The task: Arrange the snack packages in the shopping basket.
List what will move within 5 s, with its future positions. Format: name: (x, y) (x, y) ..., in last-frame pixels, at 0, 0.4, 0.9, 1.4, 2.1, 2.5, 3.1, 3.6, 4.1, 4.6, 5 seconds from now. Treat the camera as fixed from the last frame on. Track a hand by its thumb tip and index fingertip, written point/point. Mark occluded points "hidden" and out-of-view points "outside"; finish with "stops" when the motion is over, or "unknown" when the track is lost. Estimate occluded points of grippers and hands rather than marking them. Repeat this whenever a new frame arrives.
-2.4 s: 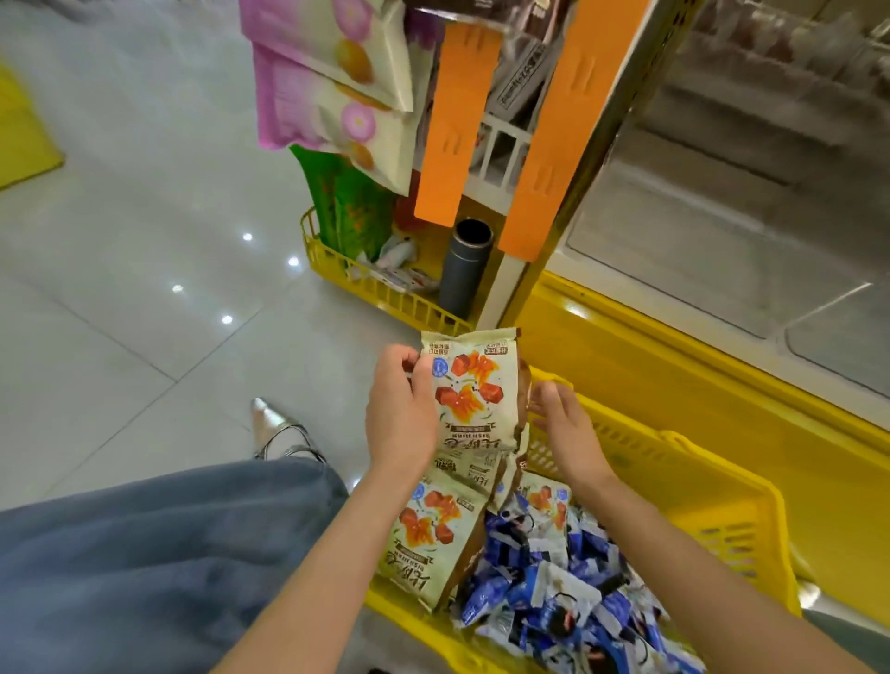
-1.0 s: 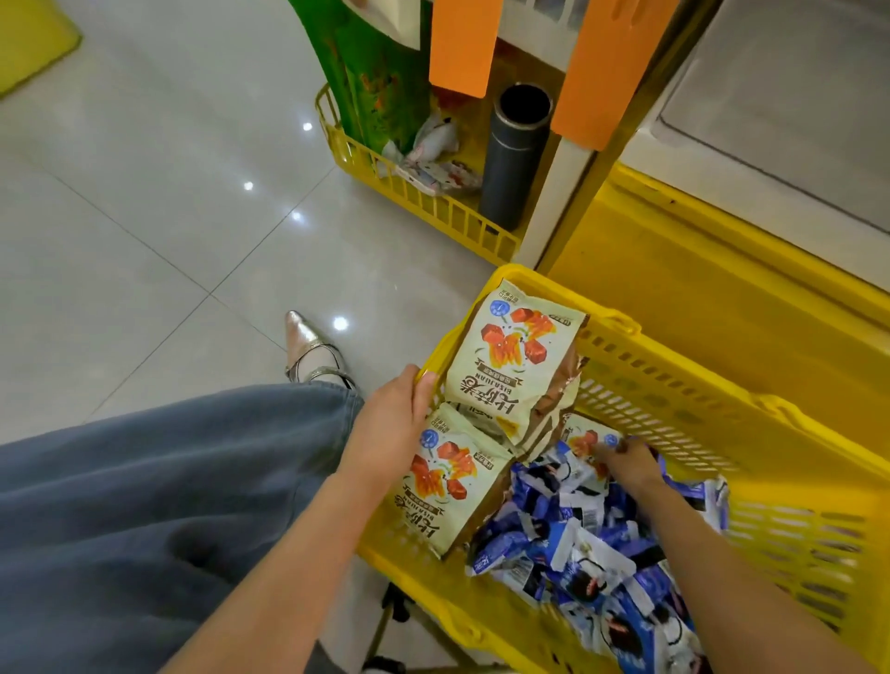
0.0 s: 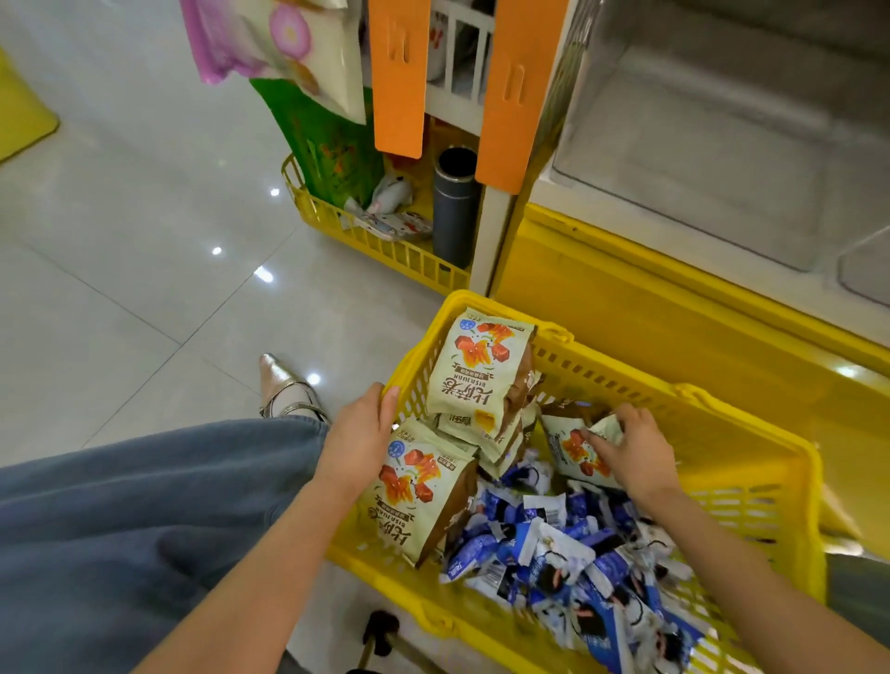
cream and brown snack bag: (580, 445) (557, 497) (439, 462) (402, 496) (408, 484) stops
bunch of small blue cookie packets: (563, 563) (563, 563) (563, 563) (563, 563) (592, 555) (580, 554) (603, 544) (604, 533) (590, 538) (605, 547) (592, 545)
left hand: (397, 384)/(396, 407) (462, 426)/(453, 387) (389, 401)/(405, 401) (364, 422)/(386, 434) (589, 509)/(604, 478) (565, 590)/(563, 493) (593, 515)/(585, 472) (585, 448)/(590, 437) (563, 528)/(557, 503) (587, 448)/(589, 430) (573, 436)/(576, 419)
right hand: (581, 428)/(609, 422) (575, 453)/(613, 439) (465, 439)/(491, 400) (405, 476)/(447, 442) (559, 594)/(603, 495) (585, 649)/(588, 537) (620, 551)/(627, 479) (642, 481)/(652, 462) (612, 619)/(611, 546) (653, 460)/(676, 453) (589, 530)/(572, 525)

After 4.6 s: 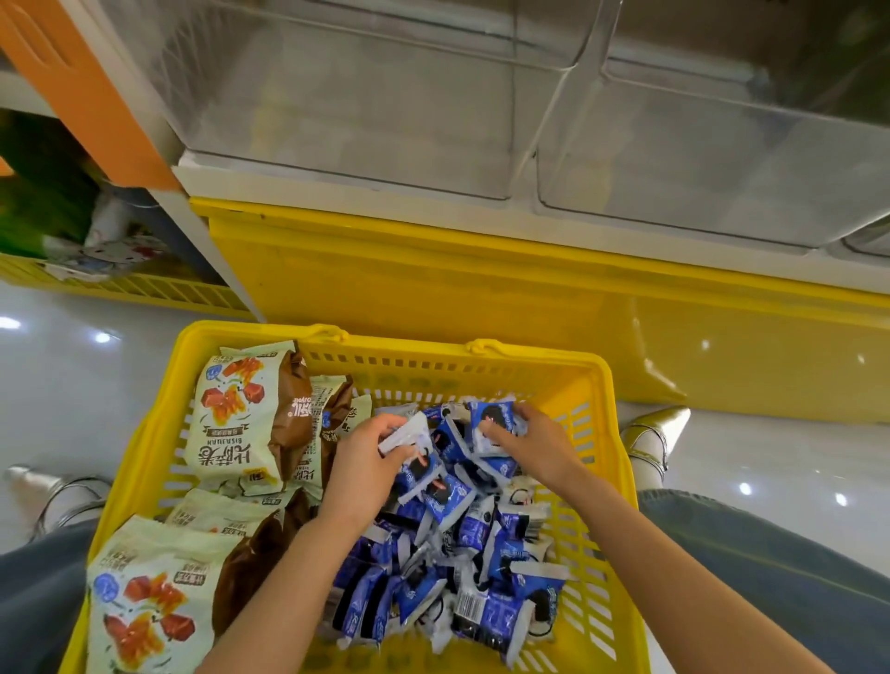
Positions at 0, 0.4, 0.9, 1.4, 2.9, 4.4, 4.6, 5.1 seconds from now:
cream and brown snack bag: hidden hidden hidden hidden (296, 510) (223, 407) stops
bunch of small blue cookie packets: (452, 535) (441, 537) (441, 539) (439, 537) outside (429, 524) (431, 514) (445, 516)
small blue cookie packet: (412, 456) (405, 450) (375, 463) (365, 471) hidden hidden hidden hidden
left hand: (410, 439)/(409, 418) (393, 433)/(394, 411) (364, 435)/(364, 426) (359, 437)/(362, 451) (135, 470)/(184, 438) (389, 561)/(378, 517) (400, 561)/(367, 514) (382, 518)/(379, 492)
right hand: (479, 422)/(508, 400) (441, 519)/(427, 518) (443, 501)/(449, 501) (441, 516)/(450, 514) (283, 530)/(307, 476) (447, 596)/(443, 528) (447, 605)/(443, 535) (475, 460)/(488, 434)

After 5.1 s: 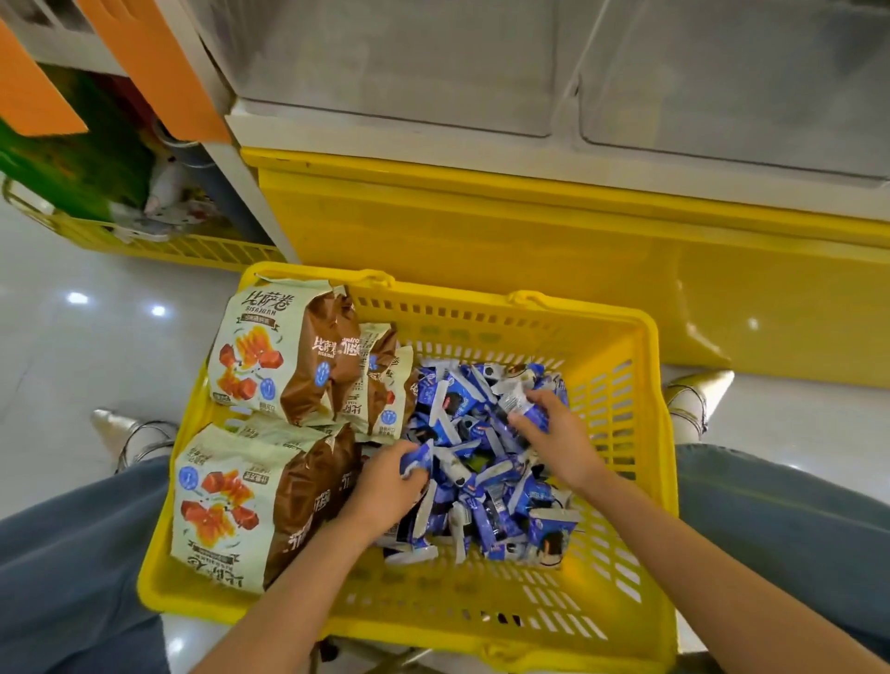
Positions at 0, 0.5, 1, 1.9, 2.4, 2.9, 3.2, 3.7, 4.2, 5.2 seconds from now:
bunch of small blue cookie packets: (480, 461) (479, 454) (487, 451) (477, 462) (469, 452) (468, 446) (470, 450) (463, 449) (474, 460) (474, 448)
small blue cookie packet: hidden hidden hidden hidden hidden hidden hidden (412, 479) (427, 475) (308, 426)
left hand: (421, 463)/(417, 440) (442, 402)/(430, 379) (463, 360)/(466, 332) (474, 531)/(476, 499) (451, 482)/(453, 478) (453, 431)/(445, 433) (448, 474)/(443, 444) (416, 498)/(412, 477) (432, 460)/(419, 461) (309, 428)/(305, 391)
right hand: (509, 412)/(522, 389) (493, 475)/(493, 442) (554, 367)/(572, 340) (527, 548)/(521, 487) (486, 397)/(517, 363) (474, 421)/(494, 385) (494, 483)/(512, 443) (491, 405)/(513, 364) (480, 390)/(495, 361) (408, 500)/(421, 446)

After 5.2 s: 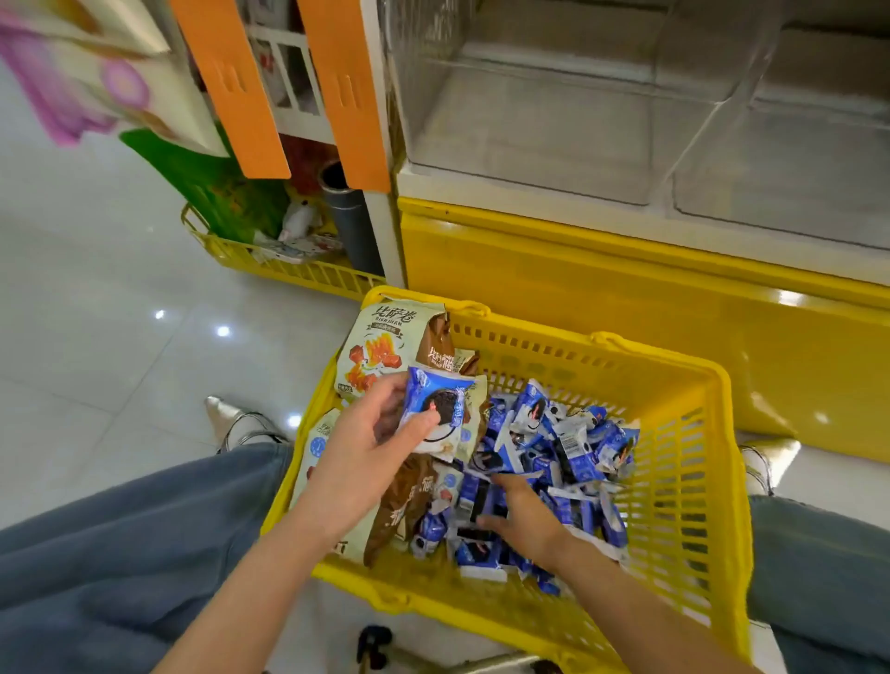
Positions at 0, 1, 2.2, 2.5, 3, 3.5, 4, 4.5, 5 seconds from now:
bunch of small blue cookie packets: (542, 472) (548, 477) (547, 487) (547, 489) (564, 472) (545, 492) (542, 493) (554, 491) (568, 484)
small blue cookie packet: (437, 409) (421, 406) (530, 411) (530, 410) hidden hidden hidden hidden hidden
left hand: (436, 412)/(438, 380) (420, 407)/(423, 377) (529, 429)/(506, 395) (540, 421)/(511, 398) (590, 479)/(589, 460) (531, 442)/(506, 404) (517, 454)/(506, 419) (532, 461)/(532, 432) (570, 446)/(570, 432)
right hand: (474, 515)/(487, 468) (442, 529)/(437, 508) (565, 447)/(602, 405) (567, 453)/(594, 418) (587, 450)/(589, 429) (549, 458)/(578, 399) (554, 471)/(562, 431) (597, 437)/(609, 421) (572, 464)/(580, 429)

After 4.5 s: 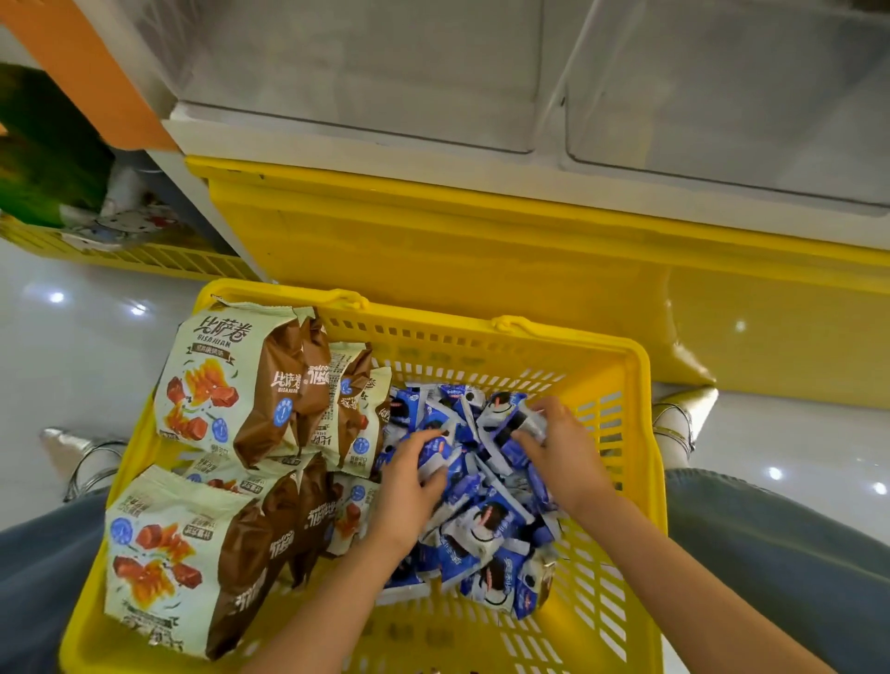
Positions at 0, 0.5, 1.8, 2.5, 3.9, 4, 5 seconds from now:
bunch of small blue cookie packets: (470, 493) (476, 498) (460, 501) (443, 496) (466, 489) (461, 494) (458, 502)
small blue cookie packet: hidden hidden hidden hidden (210, 380) (216, 384) (267, 436)
left hand: (444, 461)/(444, 427) (476, 454)/(477, 435) (136, 414)/(171, 409) (133, 385)/(160, 366) (233, 377)/(219, 350) (238, 379)/(221, 354) (279, 433)/(270, 380)
right hand: (513, 426)/(527, 404) (477, 479)/(492, 424) (407, 417)/(414, 380) (440, 403)/(442, 379) (390, 450)/(401, 432) (389, 441)/(408, 438) (421, 427)/(420, 405)

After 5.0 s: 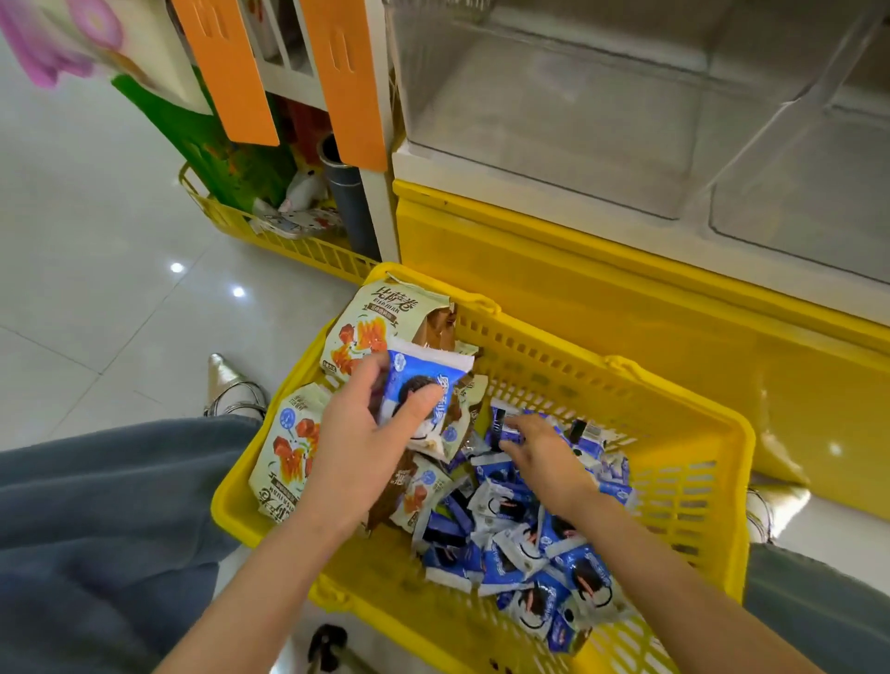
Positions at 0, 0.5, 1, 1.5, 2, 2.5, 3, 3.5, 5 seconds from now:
bunch of small blue cookie packets: (521, 521) (523, 513) (530, 517) (553, 525) (535, 516) (543, 512) (535, 506) (540, 510) (539, 513)
small blue cookie packet: (420, 396) (396, 352) (440, 398) (516, 495) hidden hidden hidden hidden hidden
left hand: (440, 393)/(423, 357) (410, 348)/(399, 325) (458, 390)/(449, 369) (521, 493)/(504, 461) (537, 526)/(531, 491) (326, 422)/(345, 398) (250, 427)/(273, 424) (238, 432)/(252, 415) (487, 489)/(480, 476)
right hand: (501, 441)/(502, 423) (469, 445)/(476, 453) (575, 433)/(581, 449) (579, 476)/(578, 429) (603, 501)/(597, 462) (436, 552)/(429, 532) (403, 554)/(420, 515) (437, 563)/(428, 530) (545, 499)/(554, 456)

